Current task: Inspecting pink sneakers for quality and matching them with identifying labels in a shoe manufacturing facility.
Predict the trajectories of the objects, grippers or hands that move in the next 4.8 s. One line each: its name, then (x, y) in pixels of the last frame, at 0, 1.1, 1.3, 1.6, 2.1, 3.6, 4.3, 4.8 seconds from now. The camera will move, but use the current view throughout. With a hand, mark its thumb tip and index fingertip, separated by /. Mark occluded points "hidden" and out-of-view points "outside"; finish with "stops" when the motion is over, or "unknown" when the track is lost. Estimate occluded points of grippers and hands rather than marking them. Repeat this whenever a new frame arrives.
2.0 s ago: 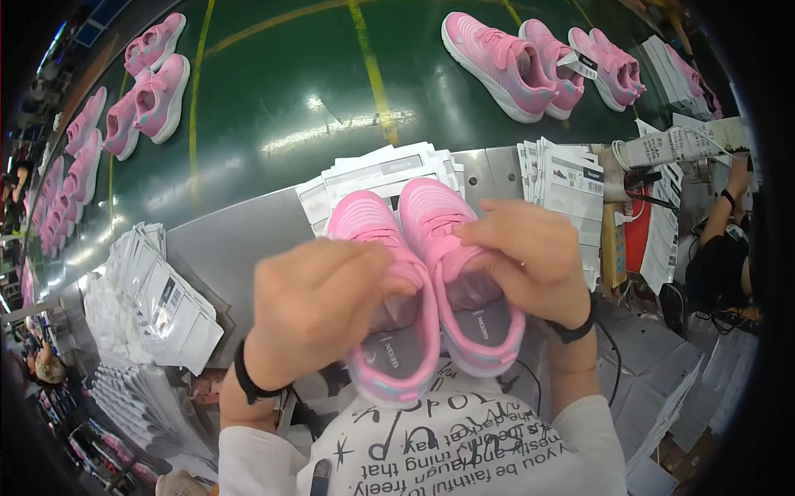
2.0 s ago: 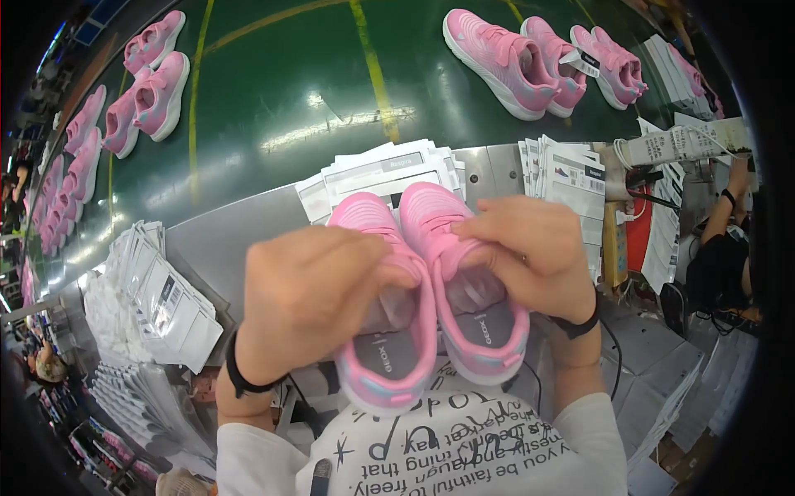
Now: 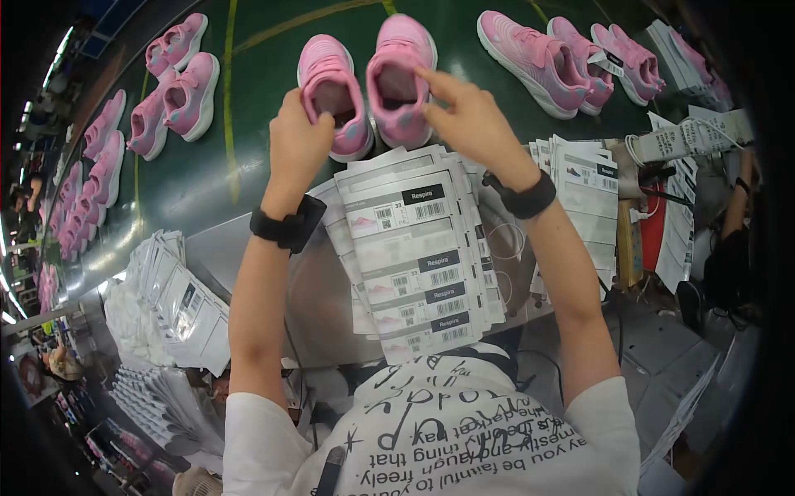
pink sneaker: (330, 95) (378, 91) stops
pink sneaker: (400, 81) (473, 73) stops
white barcode label: (410, 275) (415, 301) (399, 214) (451, 37) (510, 33) stops
left hand: (322, 113)/(303, 91) (332, 330)/(323, 333) (339, 230)/(325, 213) (383, 176)/(344, 119) (392, 234)/(330, 196) (373, 302)/(312, 256) (349, 261)/(319, 199) (277, 133)/(237, 100)
right hand: (429, 107)/(422, 70) (439, 224)/(429, 215) (443, 207)/(452, 195) (461, 43)/(479, 33) (483, 155)/(481, 131) (444, 198)/(433, 185) (443, 217)/(424, 184) (445, 220)/(433, 195)

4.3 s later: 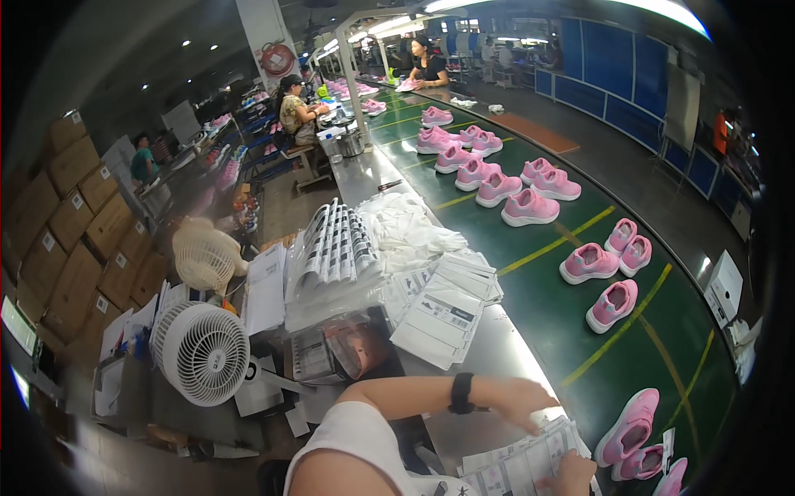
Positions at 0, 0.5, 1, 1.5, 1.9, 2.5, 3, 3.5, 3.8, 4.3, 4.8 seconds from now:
pink sneaker: (589, 263) (589, 263) (589, 263) (607, 270) (585, 327) (571, 459) (556, 456) (550, 451) (537, 447) (544, 425) (615, 403)
pink sneaker: (612, 305) (612, 305) (612, 305) (619, 302) (619, 340) outside outside (542, 489) (532, 489) outside (632, 443)
left hand: (524, 438)/(554, 404) (572, 347)/(589, 307) (585, 333)/(608, 294) (580, 307)/(588, 284) (592, 334)/(588, 330) (544, 466)/(564, 451) (586, 443)/(584, 438) (533, 467)/(551, 460) (527, 448)/(572, 438) (578, 437)/(596, 418) (566, 423)/(572, 400)
right hand: (540, 482)/(564, 461) (540, 483)/(558, 469) (524, 488)/(559, 465) (525, 483)/(559, 463) (529, 487)/(579, 467) outside (599, 468)/(591, 472) outside/(552, 492) outside/(565, 484) outside/(599, 495) (557, 477)/(586, 462)

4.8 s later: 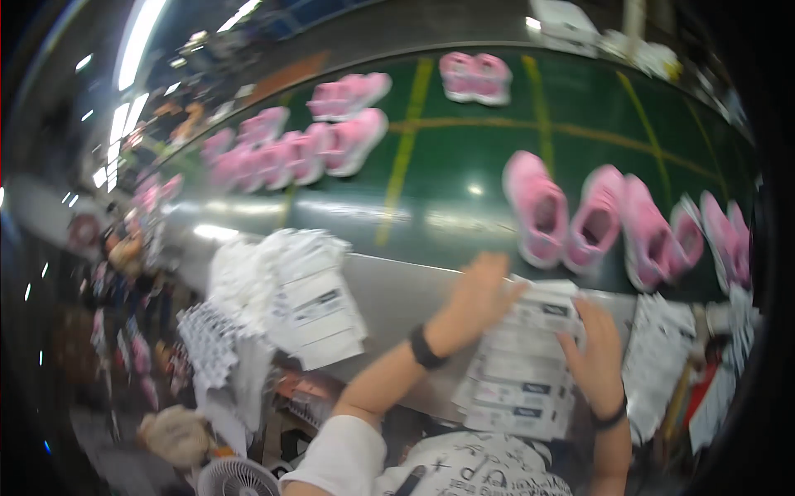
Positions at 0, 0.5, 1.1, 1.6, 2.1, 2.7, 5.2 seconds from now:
white barcode label: (543, 309) (543, 309) (543, 309) (543, 309) (543, 309) (542, 321) (675, 223)
left hand: (520, 286)/(503, 263) (527, 306)/(517, 302) (507, 309)/(491, 310) (507, 308)/(490, 307) (505, 318)/(487, 321) (515, 322)/(507, 322) unknown
right hand: (563, 338)/(578, 301) (549, 385)/(556, 352) (532, 380)/(541, 352) (522, 382)/(535, 342) (533, 380)/(543, 349) (522, 403)/(543, 355) (582, 355)/(596, 331)

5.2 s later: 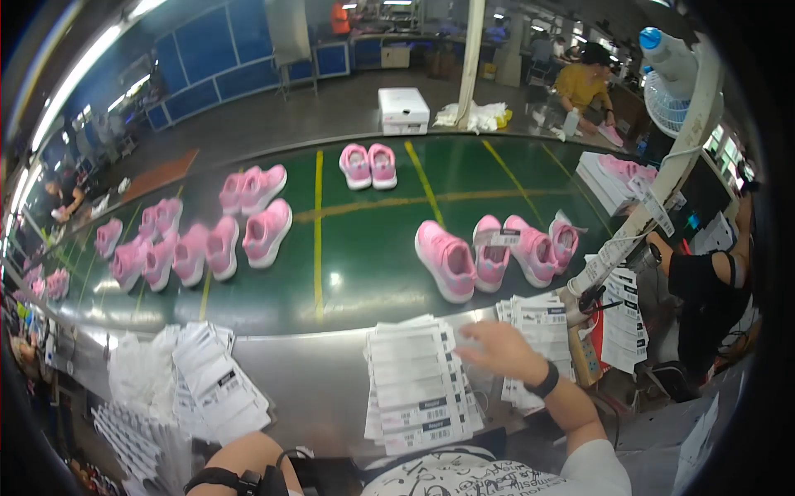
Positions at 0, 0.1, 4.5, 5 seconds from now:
pink sneaker: (355, 165) (355, 165) (389, 240) (395, 242)
pink sneaker: (383, 165) (383, 165) (432, 252) (443, 253)
right hand: (460, 353)/(464, 335) (459, 370)/(469, 356) unknown

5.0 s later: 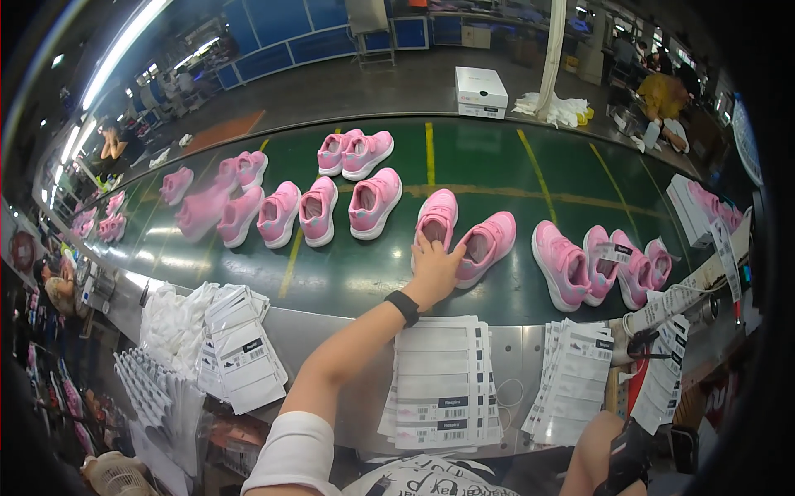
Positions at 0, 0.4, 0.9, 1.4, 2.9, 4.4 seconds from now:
pink sneaker: (434, 228) (439, 276) (451, 372) (443, 394) (449, 277) (524, 266)
pink sneaker: (484, 248) (493, 287) (495, 380) (503, 385) (495, 272) (557, 262)
left hand: (459, 281)/(466, 240) (469, 307)/(448, 299) (446, 401)/(445, 381) (467, 351)/(458, 351) (426, 278)/(430, 262) (428, 417)/(457, 381)

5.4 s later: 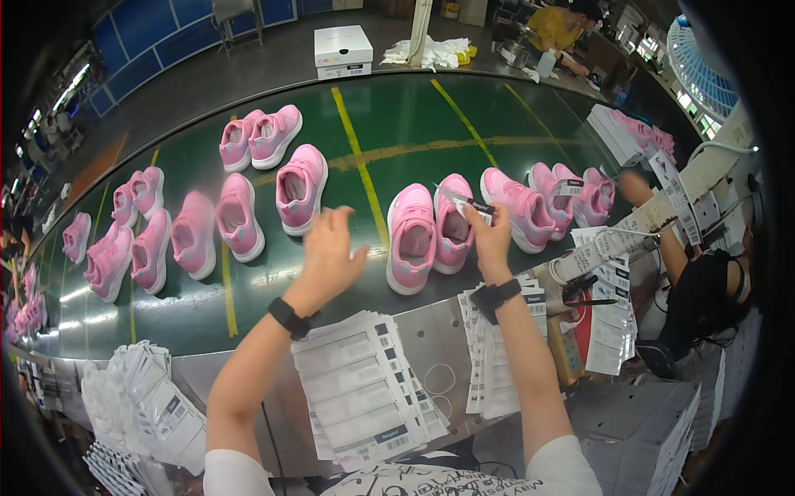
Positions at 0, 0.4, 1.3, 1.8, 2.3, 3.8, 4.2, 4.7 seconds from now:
pink sneaker: (240, 217) (245, 209) (315, 397) (318, 412) (324, 381) (319, 272) stops
pink sneaker: (301, 188) (307, 188) (366, 394) (371, 399) (371, 370) (365, 270) stops
white barcode label: (465, 203) (466, 225) stops
left hand: (361, 248)/(346, 212) (309, 236)/(288, 209) (330, 405)/(326, 391) (329, 361)/(322, 364) (328, 407)/(330, 372) (376, 453)/(376, 418) (361, 435)/(375, 413) (363, 418)/(368, 402)
right hand: (470, 207)/(484, 208) (472, 231)/(504, 189) (379, 395)/(379, 381) (364, 351)/(365, 354) (408, 392)/(386, 350) (391, 438)/(386, 419) (398, 440)/(394, 428) outside/(416, 483)

